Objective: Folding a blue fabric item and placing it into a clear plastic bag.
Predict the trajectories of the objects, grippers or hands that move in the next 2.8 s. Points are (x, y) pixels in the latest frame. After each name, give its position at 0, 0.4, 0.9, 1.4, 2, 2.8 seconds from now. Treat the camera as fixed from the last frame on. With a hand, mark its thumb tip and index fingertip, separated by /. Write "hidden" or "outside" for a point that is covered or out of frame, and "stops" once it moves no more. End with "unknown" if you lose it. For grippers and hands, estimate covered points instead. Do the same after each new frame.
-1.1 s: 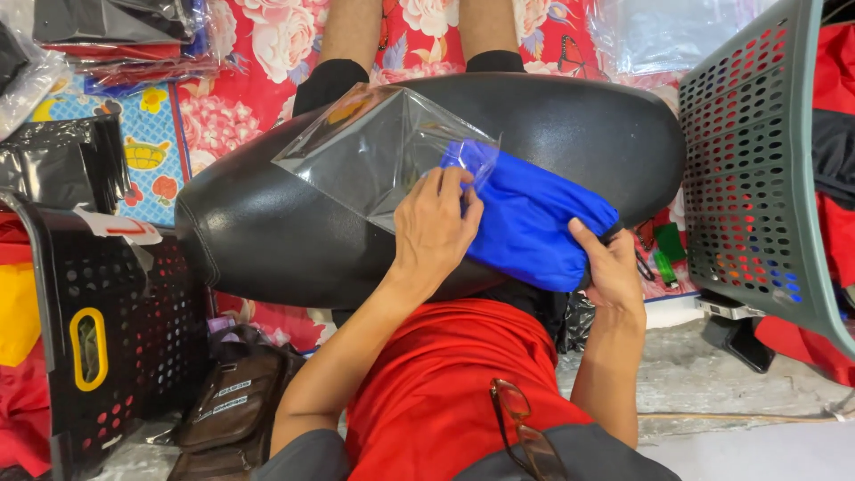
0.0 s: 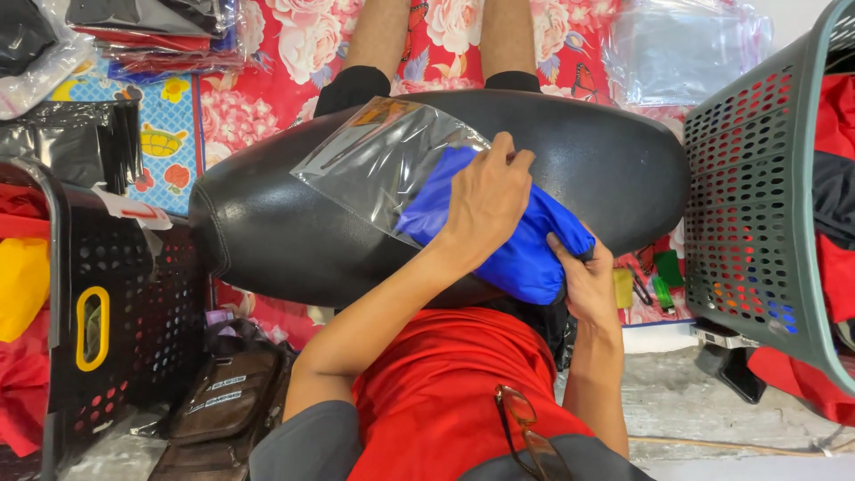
folded blue fabric item: (514, 230) (509, 202) (531, 205) (510, 198) (510, 206) (540, 193)
clear plastic bag: (398, 164) (445, 161) (484, 153) (460, 158) (468, 175) (522, 168)
left hand: (515, 164)/(526, 157) (563, 190)/(590, 183) (491, 232)/(501, 231) (511, 234)/(517, 206) (603, 199)/(615, 192) (524, 248)/(529, 250)
right hand: (547, 240)/(557, 223) (572, 233)/(581, 217) (586, 224)/(594, 216) (562, 218)/(568, 211) (569, 248)/(579, 235) (590, 225)/(590, 228)

